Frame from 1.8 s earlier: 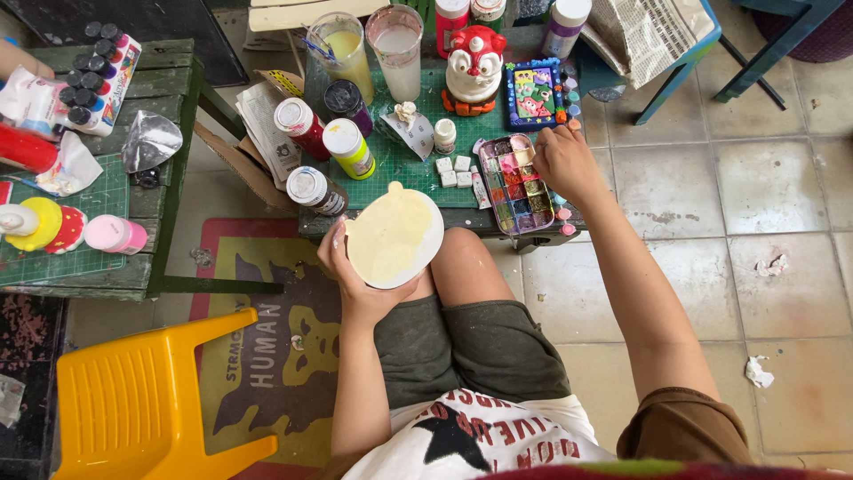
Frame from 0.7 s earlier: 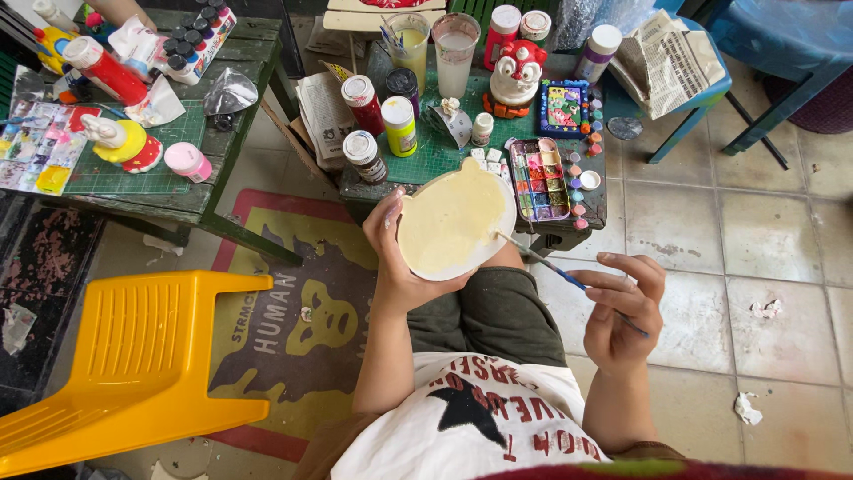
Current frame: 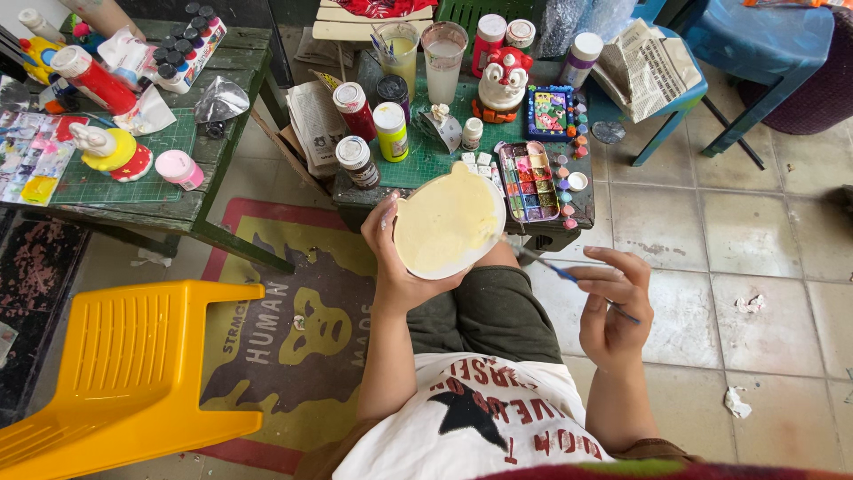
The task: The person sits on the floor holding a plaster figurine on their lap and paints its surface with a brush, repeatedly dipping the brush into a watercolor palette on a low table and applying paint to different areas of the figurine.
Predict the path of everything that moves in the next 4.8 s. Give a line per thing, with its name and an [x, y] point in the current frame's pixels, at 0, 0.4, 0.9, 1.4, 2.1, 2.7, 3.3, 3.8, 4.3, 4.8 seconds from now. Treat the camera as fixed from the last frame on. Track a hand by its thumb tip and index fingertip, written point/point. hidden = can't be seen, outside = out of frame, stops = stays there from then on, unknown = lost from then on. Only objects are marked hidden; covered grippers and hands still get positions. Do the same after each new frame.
thin blue-handled paintbrush: [570, 277] [543, 274] [545, 272] [533, 275] [531, 279] [566, 258] [559, 254] [552, 259] [551, 265] [550, 242]
right hand: [594, 282]/[589, 285] [574, 281]/[565, 283] [577, 275]/[568, 277] [567, 279]/[559, 284] [563, 284]/[552, 288] [597, 262]/[591, 262] [588, 276]/[574, 270] [585, 277]/[567, 271] [588, 276]/[565, 276] [577, 258]/[560, 252]

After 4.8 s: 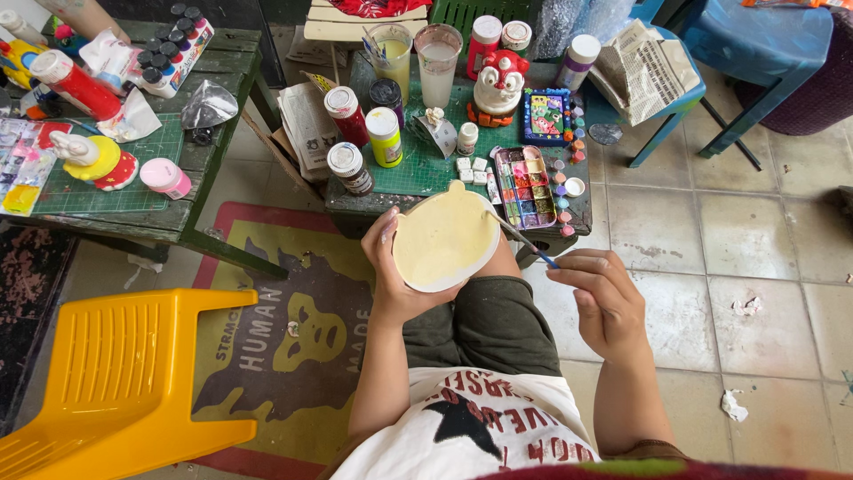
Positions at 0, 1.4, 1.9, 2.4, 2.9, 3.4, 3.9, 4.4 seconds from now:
pale yellow bear-shaped plaster figurine: [446, 239] [463, 225] [454, 201] [441, 193] [444, 196] [443, 197] [445, 197] [458, 206]
thin blue-handled paintbrush: [548, 261] [513, 235] [616, 191] [559, 149] [559, 148] [554, 147] [569, 166] [592, 196]
left hand: [463, 276]/[391, 221] [475, 260]/[419, 205] [471, 230]/[414, 182] [459, 219]/[402, 181] [462, 222]/[405, 183] [461, 224]/[407, 183] [461, 225]/[407, 184] [470, 238]/[413, 183]
right hand: [576, 279]/[558, 271] [546, 261]/[527, 248] [627, 196]/[621, 190] [555, 155]/[552, 154] [555, 147]/[553, 154] [551, 149]/[550, 148] [543, 158]/[546, 155] [624, 197]/[606, 197]

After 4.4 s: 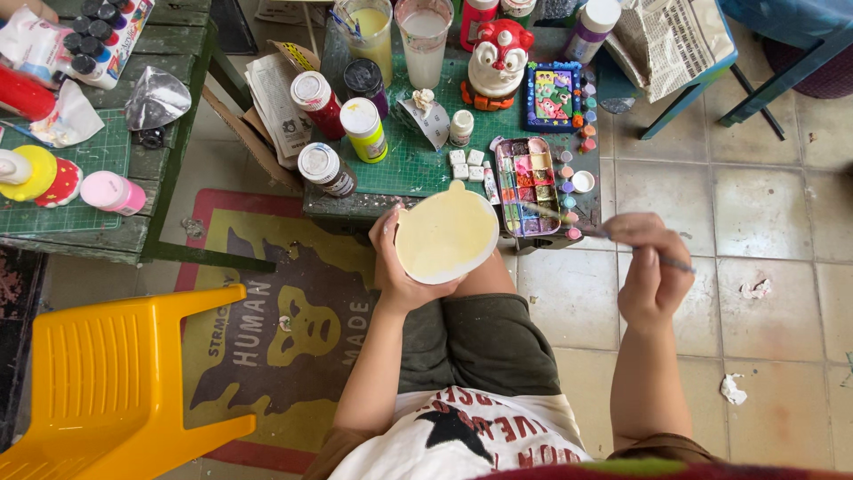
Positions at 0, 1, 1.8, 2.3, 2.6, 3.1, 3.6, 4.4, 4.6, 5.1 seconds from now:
pale yellow bear-shaped plaster figurine: [446, 235] [447, 268] [448, 269] [450, 271] [448, 272] [449, 278] [450, 276] [452, 266] stops
thin blue-handled paintbrush: [606, 236] [567, 303] [570, 290] [565, 282] [559, 281] [558, 287] [557, 279] [553, 270] [554, 275] [543, 255]
left hand: [462, 269]/[392, 213] [465, 302]/[388, 251] [465, 301]/[392, 252] [466, 302]/[393, 254] [465, 302]/[391, 254] [468, 307]/[391, 262] [468, 305]/[392, 261] [467, 297]/[393, 251] [469, 295]/[397, 252] [470, 293]/[401, 249]
right hand: [645, 243]/[622, 238] [593, 298]/[577, 302] [581, 289]/[567, 290] [581, 288]/[565, 285] [586, 284]/[570, 284] [581, 283]/[564, 286] [586, 277]/[566, 281] [582, 273]/[563, 273] [580, 278]/[561, 278] [576, 256]/[560, 253]

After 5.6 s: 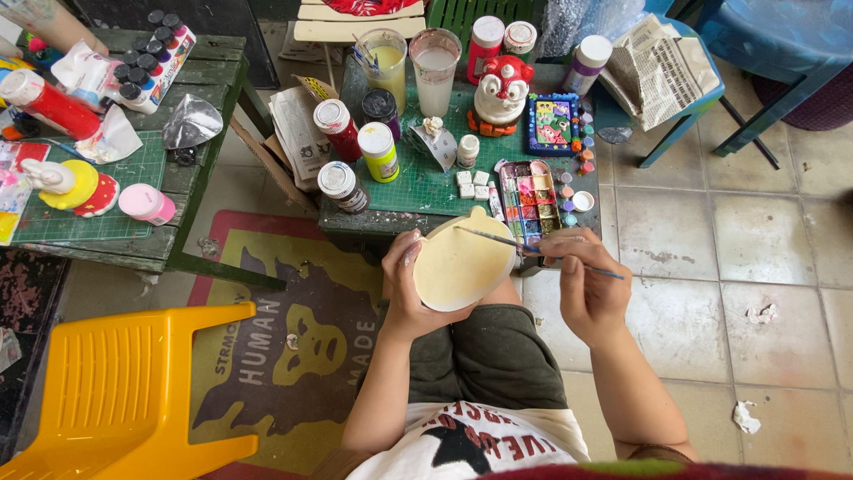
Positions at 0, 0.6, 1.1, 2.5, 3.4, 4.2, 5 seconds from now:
pale yellow bear-shaped plaster figurine: [464, 261] [463, 258] [461, 252] [459, 246] [446, 231] [451, 233] [450, 266]
thin blue-handled paintbrush: [538, 251] [558, 256] [546, 261] [562, 252] hidden hidden [576, 285]
left hand: [476, 292]/[417, 243] [475, 292]/[417, 242] [475, 285]/[417, 235] [474, 278]/[414, 228] [464, 258]/[407, 213] [467, 260]/[413, 215] [466, 295]/[401, 245]
right hand: [573, 250]/[557, 246] [591, 256]/[576, 257] [571, 256]/[556, 257] [587, 257]/[572, 257] [568, 173]/[568, 172] [559, 165]/[560, 169] [609, 287]/[595, 286]

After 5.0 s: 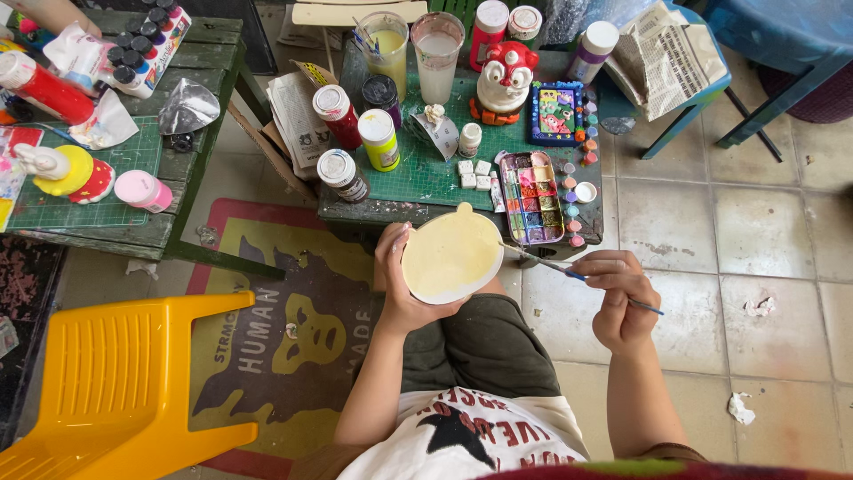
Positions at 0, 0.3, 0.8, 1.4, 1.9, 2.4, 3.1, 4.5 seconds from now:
pale yellow bear-shaped plaster figurine: [452, 256] [453, 264] [453, 266] [452, 270] [442, 273] [431, 282] stops
thin blue-handled paintbrush: [580, 276] [581, 290] [582, 293] [550, 272] [578, 276] [597, 259] [589, 272] [580, 302]
left hand: [467, 286]/[403, 234] [469, 297]/[402, 243] [471, 296]/[402, 245] [468, 302]/[398, 250] [464, 304]/[387, 254] [422, 335]/[394, 232] [422, 342]/[398, 235] [449, 323]/[373, 255]
right hand: [613, 279]/[599, 278] [609, 291]/[595, 290] [606, 289]/[592, 291] [582, 277]/[569, 278] [612, 279]/[596, 276] [649, 257]/[624, 252] [638, 271]/[610, 268] [617, 312]/[606, 303]

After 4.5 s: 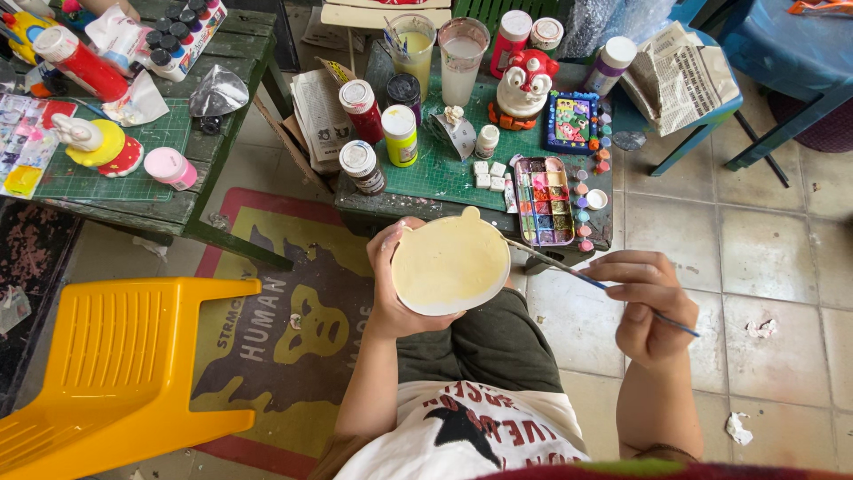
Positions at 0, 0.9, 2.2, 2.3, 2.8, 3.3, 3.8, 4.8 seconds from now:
pale yellow bear-shaped plaster figurine: [450, 264] [462, 265] [460, 281] [458, 280] [453, 278] [455, 276] [458, 273] [470, 264]
thin blue-handled paintbrush: [597, 285] [562, 272] [578, 292] [588, 297] [582, 292] [590, 293] [548, 281] [539, 274]
left hand: [465, 306]/[399, 233] [473, 299]/[414, 241] [474, 311]/[410, 260] [473, 311]/[409, 260] [470, 309]/[404, 258] [471, 304]/[407, 256] [471, 303]/[409, 254] [478, 297]/[425, 245]
right hand: [633, 294]/[622, 287] [590, 271]/[577, 274] [610, 294]/[597, 297] [612, 292]/[600, 294] [611, 288]/[598, 292] [621, 291]/[607, 291] [584, 285]/[573, 279] [566, 283]/[557, 281]

